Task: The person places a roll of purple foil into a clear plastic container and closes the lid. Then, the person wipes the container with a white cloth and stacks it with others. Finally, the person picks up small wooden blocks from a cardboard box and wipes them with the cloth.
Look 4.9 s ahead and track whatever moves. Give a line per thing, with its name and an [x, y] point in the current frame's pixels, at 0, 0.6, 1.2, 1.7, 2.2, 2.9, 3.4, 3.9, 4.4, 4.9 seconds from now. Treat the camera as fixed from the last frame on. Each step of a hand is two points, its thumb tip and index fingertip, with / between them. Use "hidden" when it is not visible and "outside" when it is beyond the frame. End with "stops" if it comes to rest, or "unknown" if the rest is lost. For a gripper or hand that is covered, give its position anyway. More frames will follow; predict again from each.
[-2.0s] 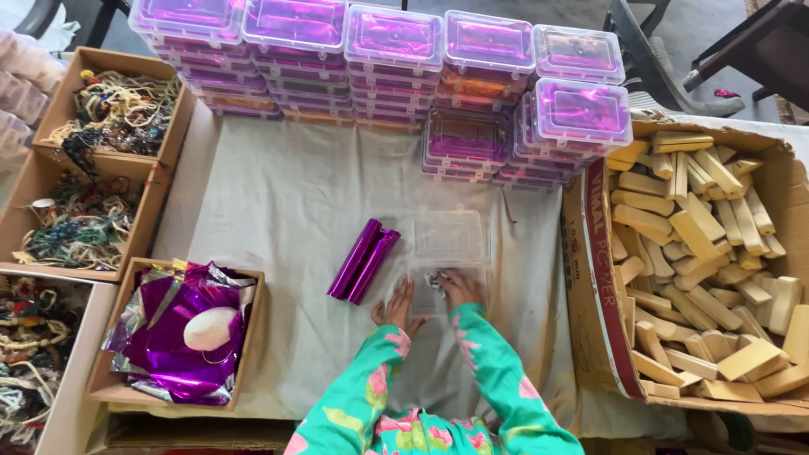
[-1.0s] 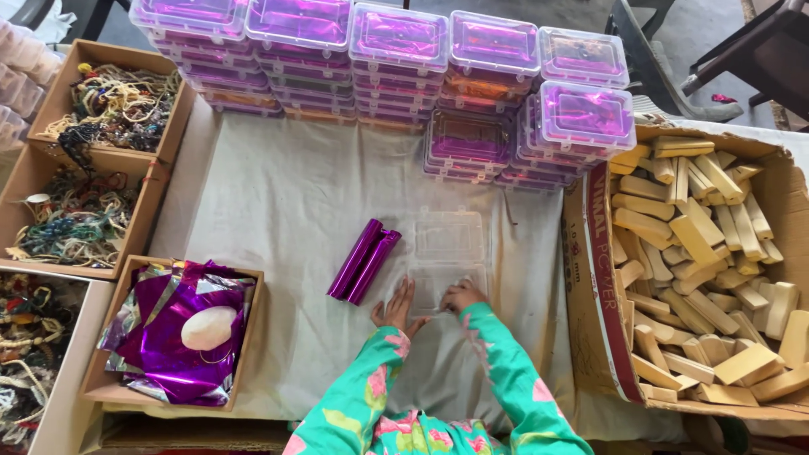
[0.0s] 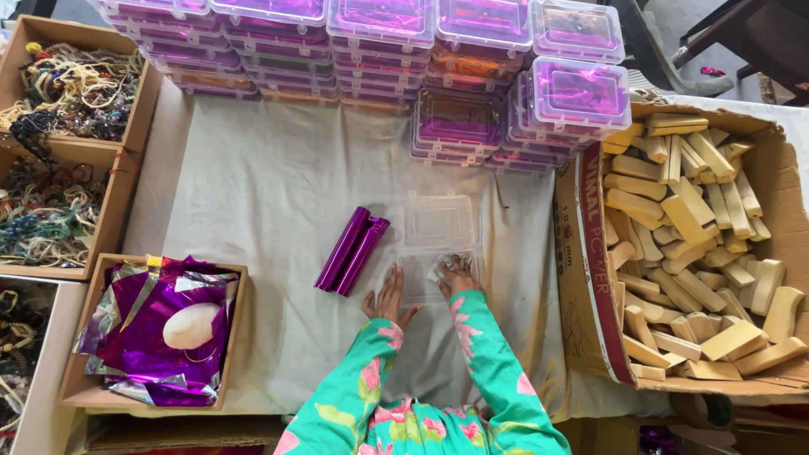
purple foil roll: [363, 257] [363, 257] [363, 257] [363, 257] [371, 245] [398, 271] [421, 281] [442, 295] [453, 291] [446, 302]
white cloth: [447, 268] [417, 281] [505, 266] [515, 269] stops
left hand: [421, 309]/[397, 270] [415, 310]/[399, 267] [421, 305]/[397, 267] [369, 268]/[362, 246] [361, 252]/[361, 236] [400, 274]/[364, 260] [423, 289]/[391, 266] [424, 270]/[422, 240] [376, 245]/[373, 234] [429, 298]/[432, 291]
right hand: [440, 281]/[441, 264] [416, 298]/[407, 291] [488, 274]/[500, 255] [474, 283]/[482, 263] [468, 285]/[476, 265] [446, 284]/[453, 265] [441, 287]/[437, 285] [459, 296]/[437, 308] [475, 293]/[464, 295] [456, 304]/[457, 294]

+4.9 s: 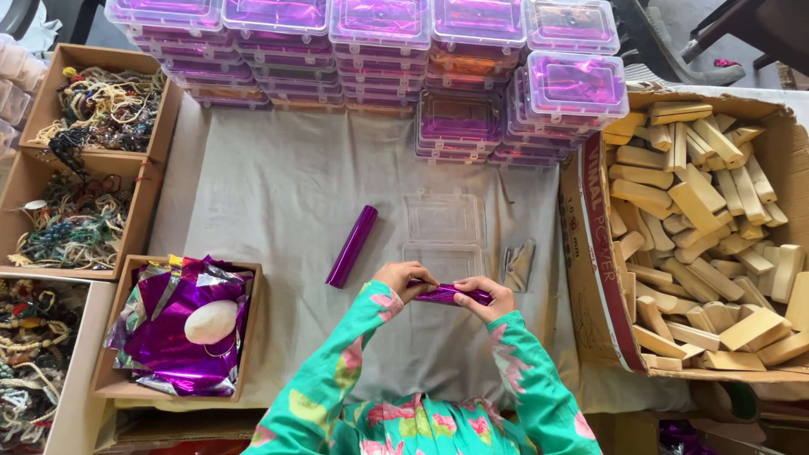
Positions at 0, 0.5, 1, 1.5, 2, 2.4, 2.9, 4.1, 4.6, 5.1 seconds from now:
purple foil roll: [446, 294] [444, 287] [436, 273] [430, 281] [446, 291] [444, 276] [441, 289] [440, 287] stops
left hand: [431, 292]/[435, 285] [439, 302]/[445, 280] [442, 288]/[428, 269] [434, 297]/[430, 274] [384, 274]/[378, 258] [391, 292]/[388, 280] [437, 297]/[434, 287] [431, 303]/[432, 278] stops
right hand: [458, 297]/[459, 288] [460, 285]/[460, 279] [495, 276]/[470, 266] [440, 302]/[448, 267] [463, 307]/[461, 277] [463, 290]/[460, 265] [458, 303]/[452, 279] [474, 286]/[474, 277] [469, 287]/[465, 278] [466, 287]/[476, 266]

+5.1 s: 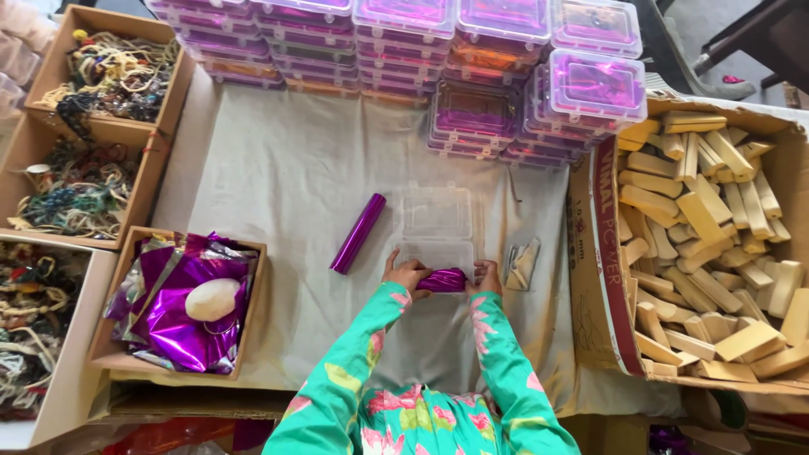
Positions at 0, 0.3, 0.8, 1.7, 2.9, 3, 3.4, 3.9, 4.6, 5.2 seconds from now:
purple foil roll: [358, 233] [358, 233] [358, 233] [371, 231] [431, 277] [430, 273] [424, 259] stops
left hand: [431, 298]/[432, 273] [420, 288]/[413, 261] [399, 278]/[381, 256] [378, 232]/[363, 220] [420, 288]/[414, 262] [416, 280]/[408, 258] [414, 267]/[403, 246] [414, 271]/[407, 248] [397, 253]/[386, 240] [397, 257]/[383, 236]
right hand: [465, 282]/[477, 262] [475, 275]/[490, 261] [458, 283]/[462, 266] [460, 276]/[462, 264] [444, 284]/[444, 269] [442, 278]/[445, 261] [433, 267]/[436, 247] [435, 266]/[436, 249] [479, 256]/[481, 248] [459, 259]/[470, 243]

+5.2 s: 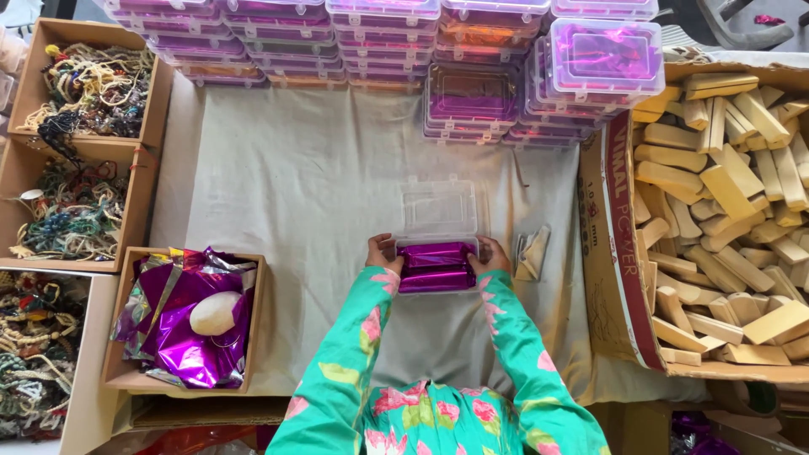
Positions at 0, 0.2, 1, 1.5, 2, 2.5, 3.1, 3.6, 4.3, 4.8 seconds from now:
clear plastic container with hinged lid: [437, 245] [437, 245] [437, 247] [436, 248] [435, 263] [434, 265] [433, 265] [430, 262] [433, 259] [424, 245]
white cloth: [531, 253] [531, 253] [531, 253] [531, 253] [531, 253] [531, 253] [531, 253] [531, 253] [528, 246] [511, 235]
left hand: [403, 256]/[387, 235] [400, 257]/[384, 238] [399, 250]/[394, 238] [391, 237]/[388, 230] [385, 235]/[395, 232] [381, 232]/[390, 232] [407, 267]/[401, 244] [427, 291]/[417, 249] [426, 292]/[418, 247] [422, 296]/[411, 258]
right hand: [469, 253]/[479, 235] [471, 255]/[480, 236] [473, 242]/[477, 226] [472, 244]/[477, 223] [478, 241]/[478, 231] [479, 236]/[476, 232] [467, 263]/[459, 237] [441, 267]/[460, 235] [506, 261]/[534, 244] [509, 251]/[515, 248]

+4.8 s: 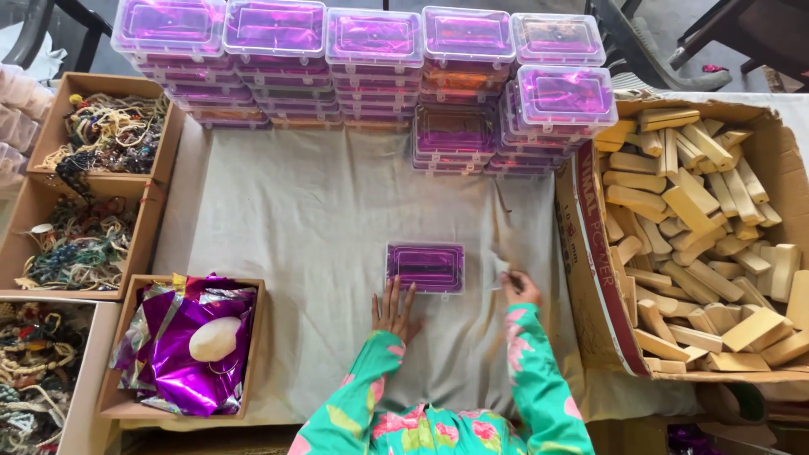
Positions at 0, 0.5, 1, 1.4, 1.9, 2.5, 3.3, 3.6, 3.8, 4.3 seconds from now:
white cloth: [504, 259] [443, 274] [443, 274] [446, 271] [446, 278] [458, 263] [440, 263] [445, 272] [437, 262] [445, 264]
left hand: [423, 320]/[412, 282] [416, 323]/[413, 280] [416, 326]/[413, 281] [417, 325]/[408, 279] [411, 322]/[406, 282] [409, 313]/[409, 283] [405, 311]/[395, 279] stops
right hand: [503, 274]/[509, 272] [480, 285]/[493, 267] [446, 320]/[451, 299] [426, 302]/[440, 263] [437, 291]/[445, 262] [439, 276]/[452, 245] [422, 272]/[440, 243] [435, 283]/[439, 254] [418, 265]/[432, 239] [428, 270]/[445, 242]

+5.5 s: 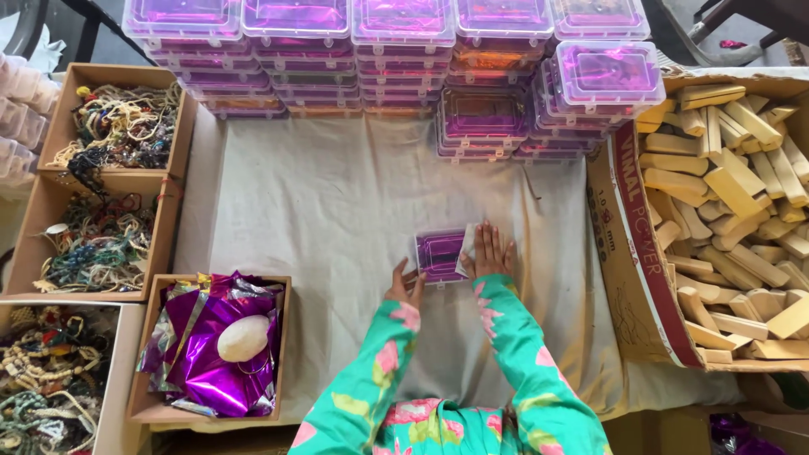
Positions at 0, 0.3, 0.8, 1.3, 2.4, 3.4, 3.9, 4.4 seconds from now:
white cloth: [480, 249] [441, 255] [460, 253] [453, 251] [448, 272] [458, 268] [435, 264] [443, 258]
right hand: [460, 254]/[480, 225] [428, 271]/[433, 240] [440, 260]/[452, 230] [429, 261]/[442, 230] [434, 291]/[438, 255] [443, 285]/[444, 254] [417, 283]/[420, 249] [419, 270]/[433, 235]

